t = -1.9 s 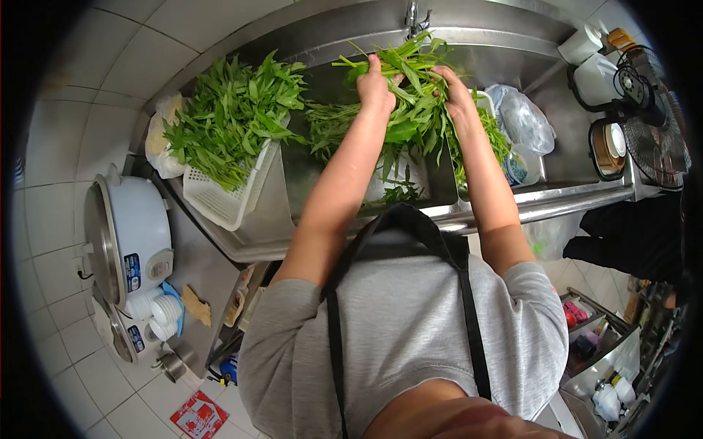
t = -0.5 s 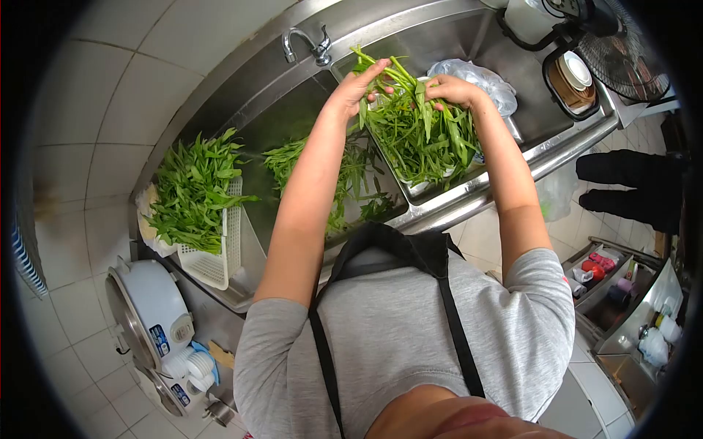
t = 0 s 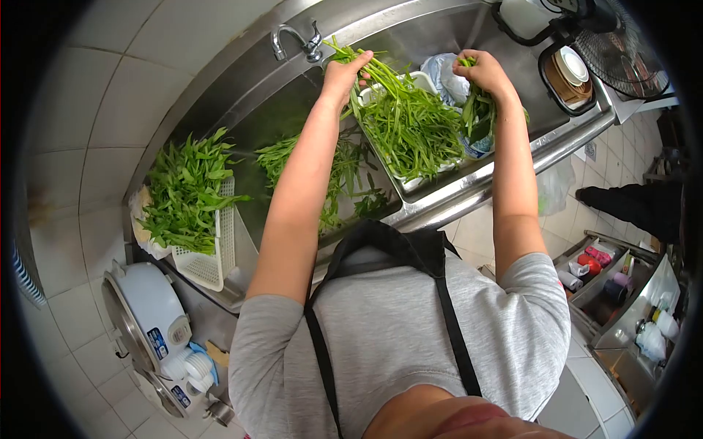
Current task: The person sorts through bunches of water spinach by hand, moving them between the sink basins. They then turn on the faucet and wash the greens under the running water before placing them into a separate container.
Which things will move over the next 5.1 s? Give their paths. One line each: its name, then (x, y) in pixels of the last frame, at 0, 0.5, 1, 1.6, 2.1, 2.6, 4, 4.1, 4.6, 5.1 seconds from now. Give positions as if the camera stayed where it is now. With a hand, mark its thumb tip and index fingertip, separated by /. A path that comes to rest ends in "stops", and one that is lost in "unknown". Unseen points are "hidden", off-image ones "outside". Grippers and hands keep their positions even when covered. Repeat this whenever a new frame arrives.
bunch of water spinach: (393, 88) (400, 95) (407, 91) (405, 97) (471, 81) (416, 92) (440, 94) (455, 92) (432, 50) (379, 24)
left hand: (374, 52)/(371, 58) (389, 51)/(379, 60) (402, 53)/(394, 63) (399, 50)/(396, 55) (396, 70)/(392, 78) (404, 85)/(403, 76) (399, 51)/(402, 54) (403, 59)/(408, 62) (375, 81)/(368, 102) (311, 72)/(315, 80)
right hand: (454, 70)/(456, 66) (401, 80)/(401, 74) (404, 70)/(405, 65) (404, 56)/(401, 58) (483, 32)/(479, 31) (398, 49)/(400, 48) (459, 53)/(455, 50) (484, 51)/(480, 47) (384, 23)/(379, 13) (330, 28)/(328, 29)

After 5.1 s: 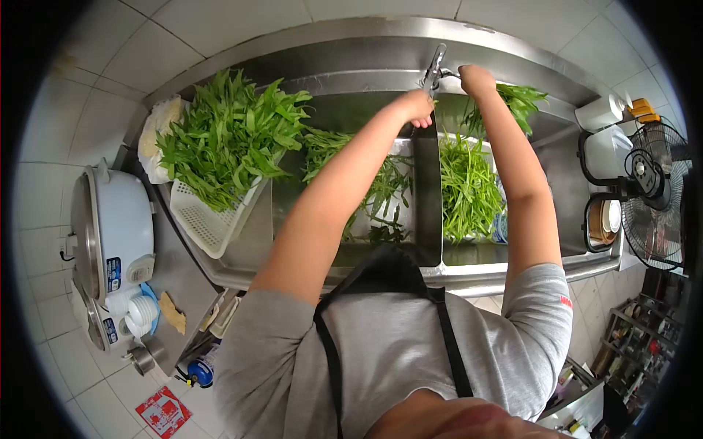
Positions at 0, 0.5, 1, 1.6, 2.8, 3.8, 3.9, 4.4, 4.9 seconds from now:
bunch of water spinach: (507, 101) (459, 136) (399, 136) (401, 143) (391, 143) (368, 157) (381, 151) (390, 147) (399, 148)
left hand: (435, 104)/(432, 112) (431, 85)/(415, 93) (405, 98)/(395, 96) (415, 120)/(411, 114) (403, 118)/(395, 107) (377, 123)/(370, 114) (391, 124)/(381, 108) (378, 127)/(373, 124) (409, 128)/(405, 108)
right hand: (467, 74)/(463, 71) (445, 98)/(442, 90) (391, 80)/(384, 81) (401, 106)/(410, 102) (393, 103)/(395, 104) (409, 87)/(404, 92) (391, 99)/(396, 99) (418, 94)/(422, 98) (395, 107)/(399, 103)

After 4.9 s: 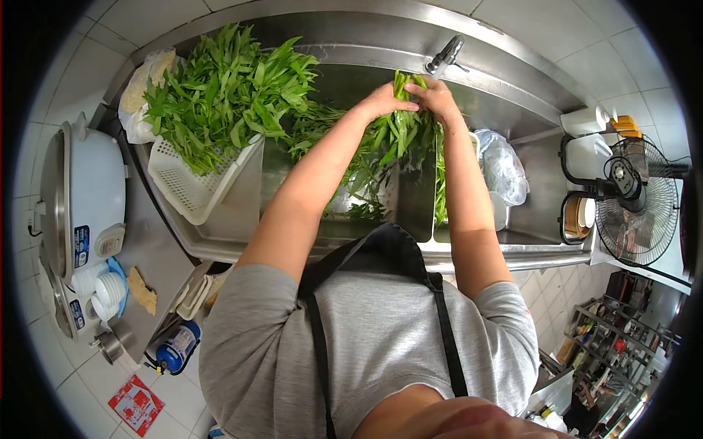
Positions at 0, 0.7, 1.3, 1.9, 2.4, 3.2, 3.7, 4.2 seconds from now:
bunch of water spinach: (403, 123) (410, 115) (394, 102) (391, 115) (417, 111) (398, 109) (423, 113) (434, 110)
left hand: (416, 105)/(413, 86) (416, 84)/(416, 83) (371, 69)/(374, 68) (383, 80)/(383, 79) (423, 78)/(424, 78) (385, 80)/(383, 79) (425, 97)/(421, 92) (437, 94)/(431, 94)
right hand: (407, 83)/(409, 81) (424, 77)/(422, 73) (436, 73)/(433, 70) (411, 73)/(411, 73) (427, 77)/(426, 79) (416, 76)/(416, 74) (428, 87)/(432, 77) (445, 79)/(446, 78)

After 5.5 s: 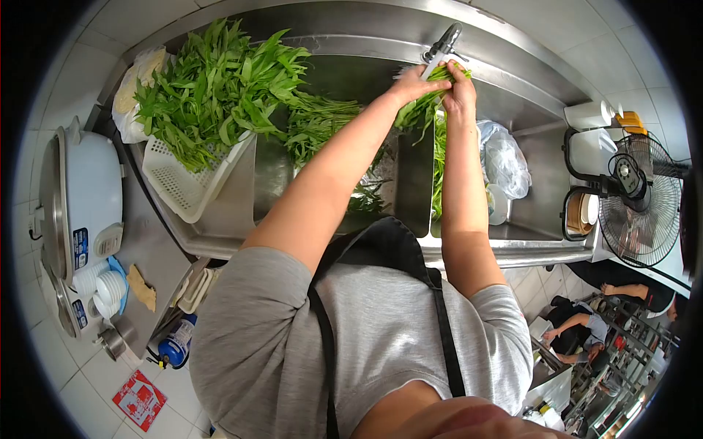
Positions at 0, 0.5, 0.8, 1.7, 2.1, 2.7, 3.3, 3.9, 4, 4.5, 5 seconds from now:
bunch of water spinach: (426, 99) (417, 77) (401, 112) (377, 110) (216, 71) (215, 92) (217, 92) (221, 100) stops
left hand: (450, 82)/(436, 71) (379, 117)/(385, 121) (355, 108)/(367, 132) (351, 102)/(348, 99) (178, 113)/(170, 105) (197, 121)/(186, 109) (222, 123)/(210, 101) (221, 132)/(203, 95) (215, 138)/(204, 103) (225, 129)/(202, 101) (306, 142)/(306, 133)
right hand: (450, 60)/(450, 58) (448, 53)/(450, 51) (403, 74)/(407, 75) (397, 198)/(397, 139) (411, 174)/(420, 140) (389, 163)/(394, 135) (324, 162)/(321, 140) (356, 157)/(357, 136) (365, 154)/(365, 134) (418, 97)/(418, 91) (464, 45)/(466, 47)

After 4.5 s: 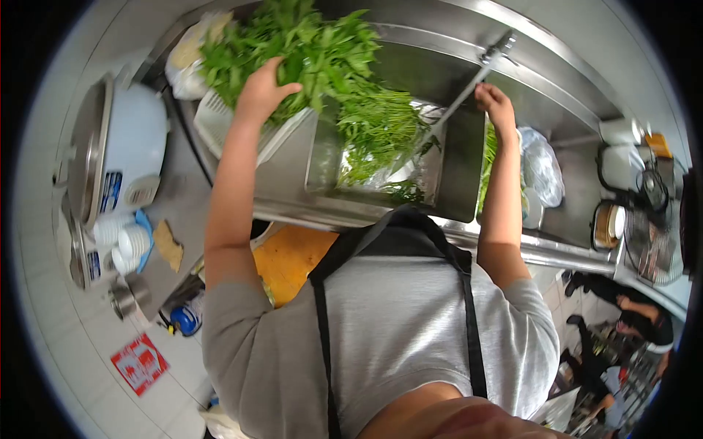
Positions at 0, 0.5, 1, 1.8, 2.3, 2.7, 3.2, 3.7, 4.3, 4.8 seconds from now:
bunch of water spinach: (379, 123) (379, 123) (382, 113) (388, 114) (391, 110) (389, 107) (389, 104) (407, 93) (375, 105) (409, 128)
left hand: (301, 84)/(279, 56) (393, 100)/(393, 93) (398, 110)/(395, 103) (397, 109)/(392, 94) (391, 96)/(388, 77) (386, 95)/(384, 79) (392, 92)/(389, 77) (428, 83)/(427, 73) (376, 79)/(376, 63) (421, 106)/(415, 97)
right hand: (477, 89)/(476, 85) (514, 51)/(515, 54) (503, 95)/(504, 87) (459, 155)/(475, 125) (481, 138)/(491, 119) (402, 110)/(408, 101) (407, 98)/(406, 87) (429, 88)/(424, 84) (444, 117)/(440, 107) (437, 117)/(434, 110)

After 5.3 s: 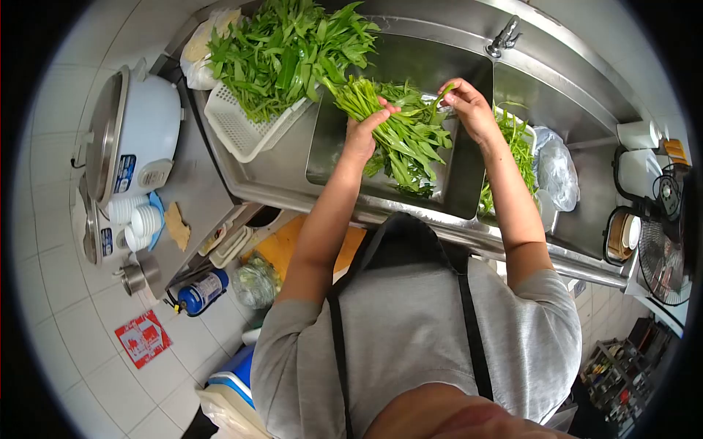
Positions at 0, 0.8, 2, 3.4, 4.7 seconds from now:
bunch of water spinach: (390, 125) (393, 116) (427, 119) (372, 132) (393, 130)
left hand: (386, 111)/(383, 102) (415, 74)/(409, 67) (442, 93)/(441, 86) (384, 131)/(382, 125) (414, 106)/(415, 98)
right hand: (446, 94)/(446, 88) (425, 81)/(420, 76) (456, 107)/(460, 101) (430, 150)/(427, 151) (437, 118)/(440, 113)

